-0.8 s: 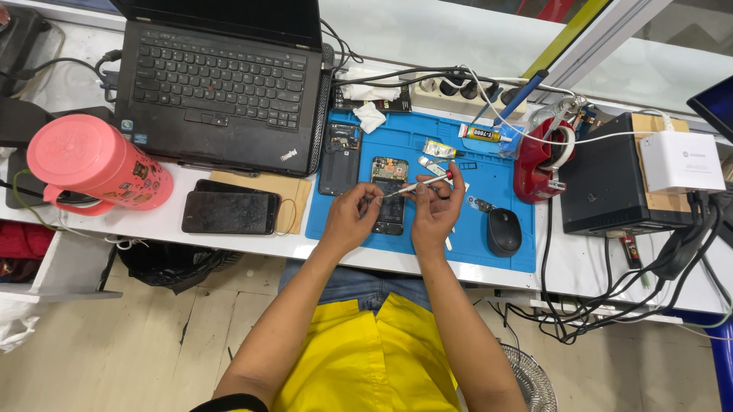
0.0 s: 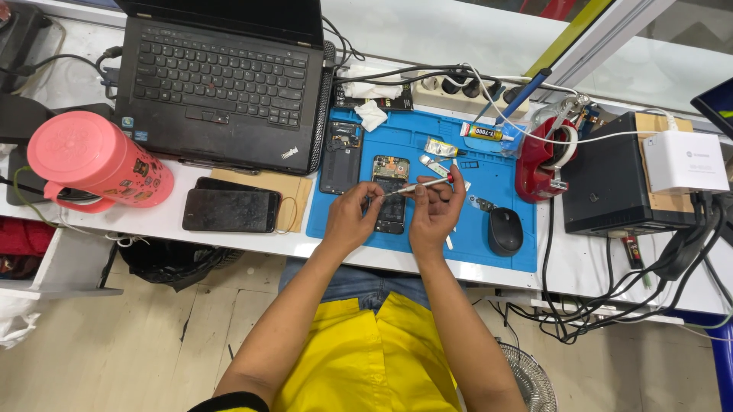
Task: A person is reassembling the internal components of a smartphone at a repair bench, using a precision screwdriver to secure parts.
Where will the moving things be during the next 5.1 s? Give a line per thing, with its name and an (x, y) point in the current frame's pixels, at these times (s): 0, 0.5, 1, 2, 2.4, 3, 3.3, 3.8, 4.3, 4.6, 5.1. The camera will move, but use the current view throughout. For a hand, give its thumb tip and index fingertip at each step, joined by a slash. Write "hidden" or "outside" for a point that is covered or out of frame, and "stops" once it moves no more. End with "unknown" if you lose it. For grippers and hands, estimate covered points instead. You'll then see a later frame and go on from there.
silver precision screwdriver with red cap: (419, 184) (421, 186) (405, 196) (410, 225) (410, 224) (409, 223) (406, 222) stops
left hand: (378, 198)/(381, 196) (379, 198)/(380, 197) (376, 200)/(380, 197) (379, 232)/(389, 228) (380, 232)/(389, 229) (380, 230)/(389, 228) (378, 228)/(387, 223) (370, 216)/(374, 208) stops
right hand: (423, 189)/(456, 169) (425, 190)/(459, 171) (403, 203)/(421, 189) (415, 227)/(432, 211) (411, 227)/(426, 211) (409, 228)/(422, 212) (405, 227)/(418, 210) (403, 224)/(408, 201) (404, 224)/(412, 203) (393, 226)/(409, 204) (393, 226)/(407, 206)

